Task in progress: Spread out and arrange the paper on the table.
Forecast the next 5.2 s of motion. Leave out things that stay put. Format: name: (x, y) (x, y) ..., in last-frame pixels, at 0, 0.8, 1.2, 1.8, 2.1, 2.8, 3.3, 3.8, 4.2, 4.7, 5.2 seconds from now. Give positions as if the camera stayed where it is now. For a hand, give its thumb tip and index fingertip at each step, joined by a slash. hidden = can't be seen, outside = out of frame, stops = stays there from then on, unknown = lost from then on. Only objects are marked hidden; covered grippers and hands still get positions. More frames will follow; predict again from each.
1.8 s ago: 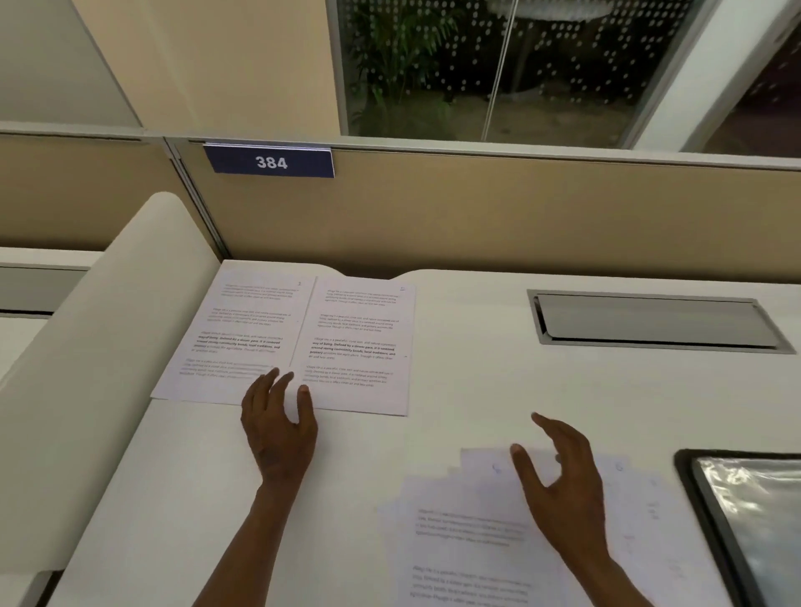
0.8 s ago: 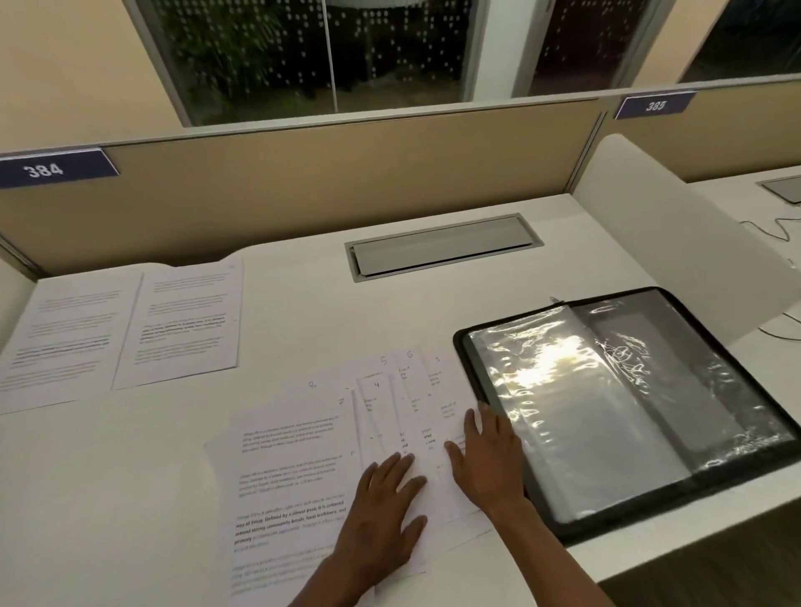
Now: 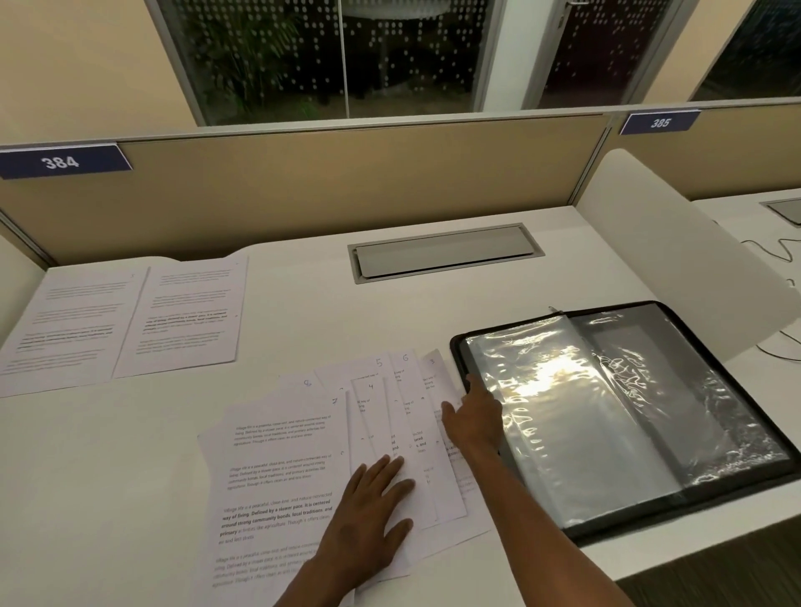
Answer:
printed paper sheet 3: (439, 407) (439, 395) (450, 333) (326, 292) (308, 296) (302, 299) (301, 301) (296, 300) stops
left hand: (410, 521)/(411, 483) (398, 537)/(398, 504) (383, 455)/(374, 426) (274, 304)/(264, 292) (260, 291)/(241, 278) (265, 320)/(255, 304) (259, 319)/(252, 298) (259, 320)/(255, 298) (307, 381)/(302, 359) (348, 467)/(342, 439) (354, 490)/(347, 460)
right hand: (442, 403)/(469, 378) (461, 339)/(459, 336) (483, 287)/(485, 277) (360, 252)/(370, 243) (344, 290)/(350, 270) (334, 303)/(337, 282) (330, 305)/(341, 283) (332, 304)/(344, 285) (386, 352)/(390, 338) (391, 446)/(400, 416) (365, 446)/(386, 422)

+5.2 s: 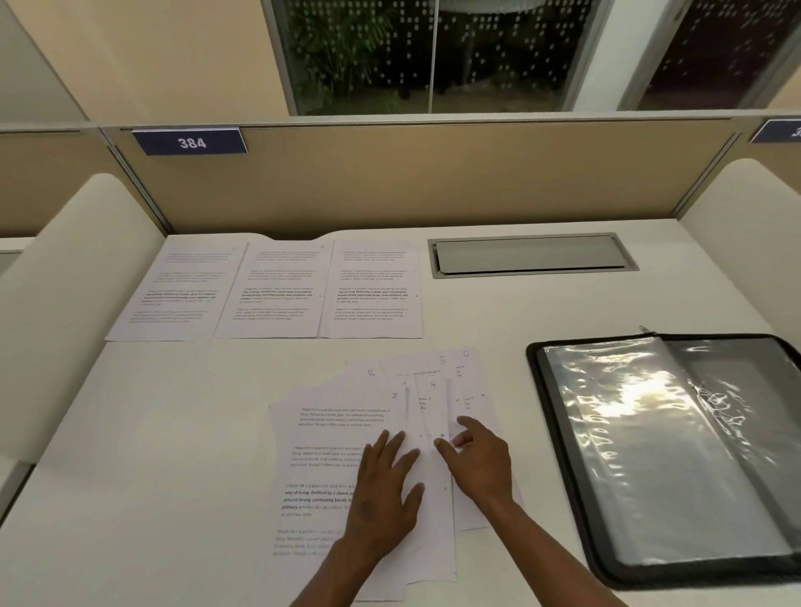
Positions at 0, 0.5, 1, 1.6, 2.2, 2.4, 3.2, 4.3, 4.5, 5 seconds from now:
printed paper sheet 4: (432, 473) (430, 445) (500, 420) (554, 329) (482, 290) (476, 290) (475, 286) stops
printed paper sheet 5: (466, 400) (466, 400) (466, 400) (466, 400) (466, 400) (466, 400) (466, 400) (466, 400) (466, 400) (447, 431)
left hand: (421, 480)/(415, 449) (430, 482)/(422, 442) (453, 469)/(439, 437) (488, 343)/(477, 312) (437, 292)/(436, 277) (432, 296)/(431, 281) (446, 301)/(437, 290) (451, 467)/(432, 440) (452, 470)/(431, 441) (451, 476)/(434, 445)
right hand: (435, 439)/(456, 419) (449, 428)/(453, 431) (537, 377)/(540, 375) (592, 277)/(593, 275) (518, 273)/(517, 264) (510, 280)/(510, 268) (498, 293)/(509, 274) (469, 448)/(478, 415) (460, 450)/(473, 414) (461, 435)/(465, 430)

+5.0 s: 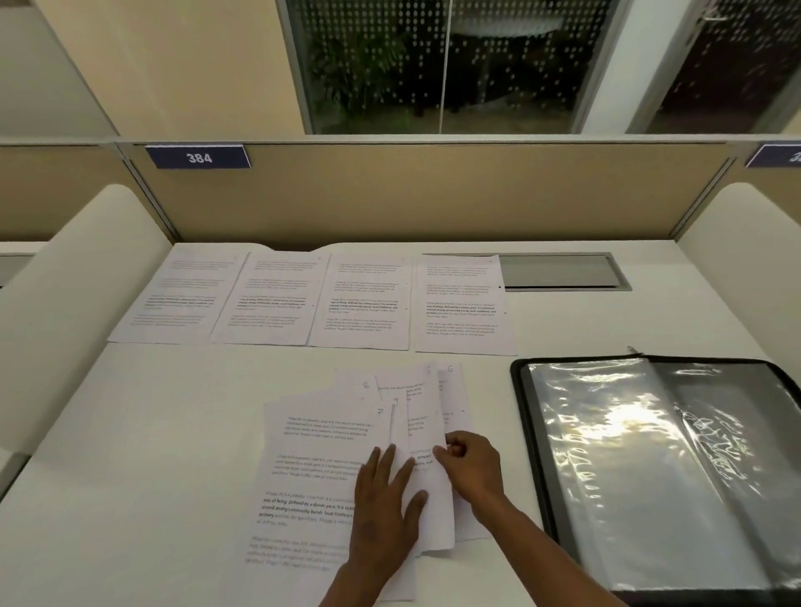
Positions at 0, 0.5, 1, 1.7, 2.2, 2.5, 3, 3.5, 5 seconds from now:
printed paper sheet 5: (423, 444) (451, 423) (526, 351) (582, 296) (564, 305) (562, 305) (567, 294) stops
printed paper sheet 6: (456, 407) (456, 407) (456, 407) (456, 407) (456, 407) (456, 407) (456, 407) (456, 407) (509, 394)
left hand: (422, 489)/(409, 458) (420, 487)/(409, 458) (489, 364)/(464, 334) (549, 289)/(542, 273) (545, 315)/(532, 301) (548, 322)/(535, 304) (554, 322)/(541, 305) (454, 457)/(447, 440) (473, 415)/(446, 379)
right hand: (435, 449)/(439, 444) (496, 413)/(496, 408) (586, 362)/(585, 357) (632, 289)/(635, 279) (603, 300)/(607, 291) (591, 319)/(600, 309) (604, 315)/(611, 304) (498, 446)/(501, 428) (568, 395)/(567, 387)

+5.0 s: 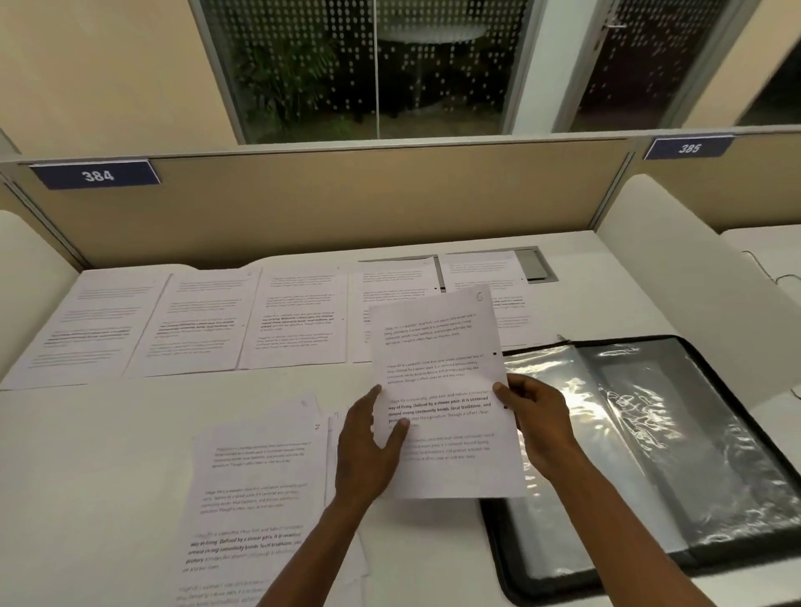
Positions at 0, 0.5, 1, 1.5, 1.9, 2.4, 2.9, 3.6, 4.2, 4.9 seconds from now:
printed paper sheet 6: (444, 394) (533, 347) (590, 280) (586, 290) (588, 291) (579, 287) stops
printed paper sheet 7: (250, 526) (250, 526) (250, 526) (250, 526) (250, 526) (250, 526) (250, 526) (262, 533) (191, 515) (138, 475)
printed paper sheet 8: (298, 404) (298, 404) (298, 404) (298, 404) (298, 404) (298, 404) (298, 404) (331, 539) (293, 513) (264, 518)
left hand: (406, 421)/(379, 387) (507, 332)/(498, 304) (564, 289)/(551, 271) (562, 311)/(555, 297) (564, 310)/(558, 296) (524, 334)/(515, 314) (365, 439)/(358, 419) (234, 504)/(181, 478) (154, 498)/(135, 482) (110, 466)/(92, 453)
right hand: (497, 389)/(495, 381) (595, 359)/(595, 346) (638, 297)/(642, 290) (634, 291)/(639, 288) (633, 298)/(650, 291) (562, 322)/(572, 305) (423, 408)/(427, 396) (299, 507)/(325, 456) (302, 509)/(331, 463) (302, 511)/(331, 465)

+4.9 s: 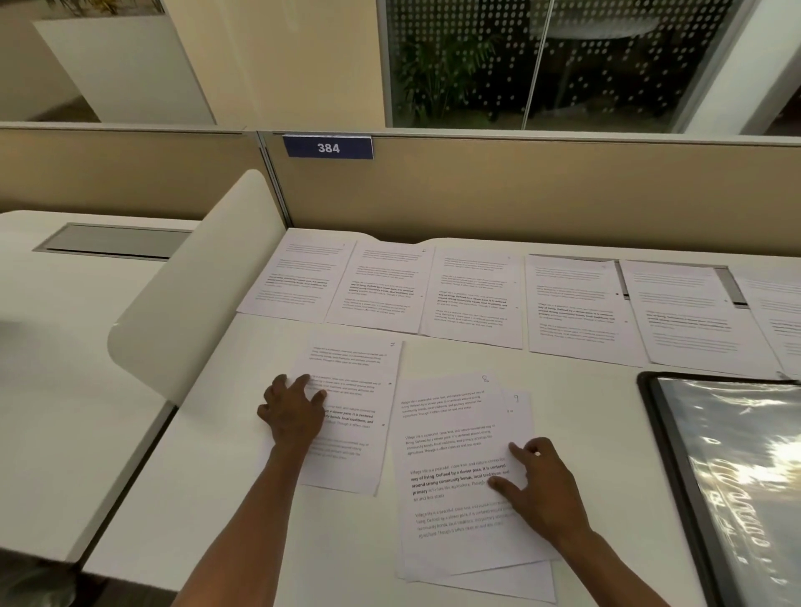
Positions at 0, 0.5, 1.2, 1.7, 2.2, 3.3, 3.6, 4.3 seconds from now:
printed paper sheet 7: (335, 407) (313, 405) stops
printed paper sheet 8: (463, 473) (463, 473) (463, 473) (454, 468) (440, 455) (433, 436) stops
printed paper sheet 9: (516, 423) (516, 423) (516, 423) (519, 479) (537, 472) (571, 457) (570, 456) (568, 449)
left hand: (320, 393)/(305, 379) (297, 388)/(285, 374) (419, 467)/(400, 442) (423, 493)/(406, 456) (402, 487)/(396, 451) (428, 470)/(426, 436) (432, 464)/(431, 430) (430, 460)/(429, 427)
right hand: (490, 479)/(512, 445) (491, 479)/(512, 444) (496, 474)/(518, 442) (527, 472)/(527, 457) (568, 479)/(575, 454) (591, 477)/(607, 437) stops

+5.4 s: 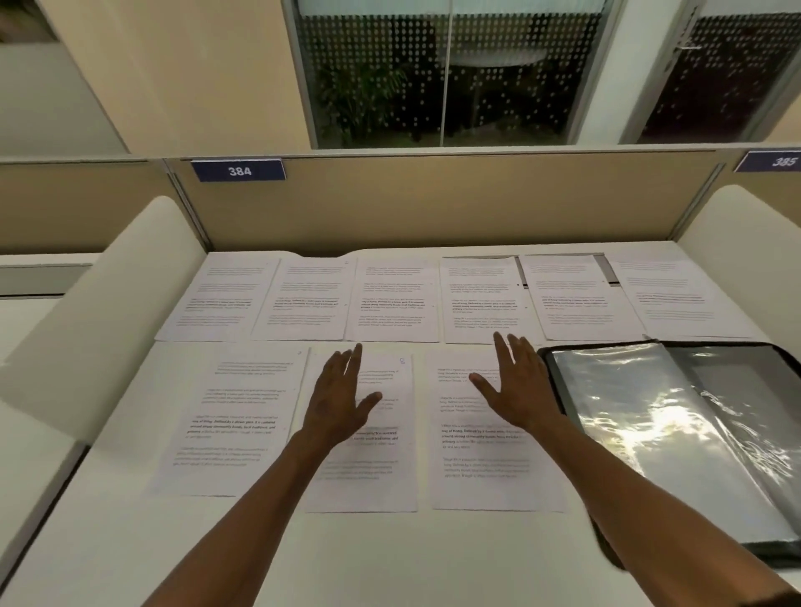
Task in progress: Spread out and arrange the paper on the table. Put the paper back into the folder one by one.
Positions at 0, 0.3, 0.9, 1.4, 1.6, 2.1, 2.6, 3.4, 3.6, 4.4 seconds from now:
printed paper sheet 1: (222, 295) (222, 295) (222, 295) (222, 295) (222, 295) (222, 295) (222, 295) (211, 286) (218, 270) (392, 371)
left hand: (379, 392)/(353, 345) (368, 357)/(336, 307) (294, 361)/(243, 306) (226, 346)/(177, 298) (199, 334)/(156, 293) (183, 329)/(152, 301) (187, 326)/(155, 310) (167, 300)/(168, 290) (168, 293)/(163, 280) (342, 376)/(341, 367)
right hand: (473, 372)/(500, 331) (453, 338)/(476, 289) (377, 324)/(394, 261) (301, 322)/(320, 265) (261, 317)/(283, 266) (211, 326)/(237, 287) (212, 343)/(226, 318) (216, 319)/(242, 302) (238, 290)/(269, 300) (428, 400)/(431, 389)

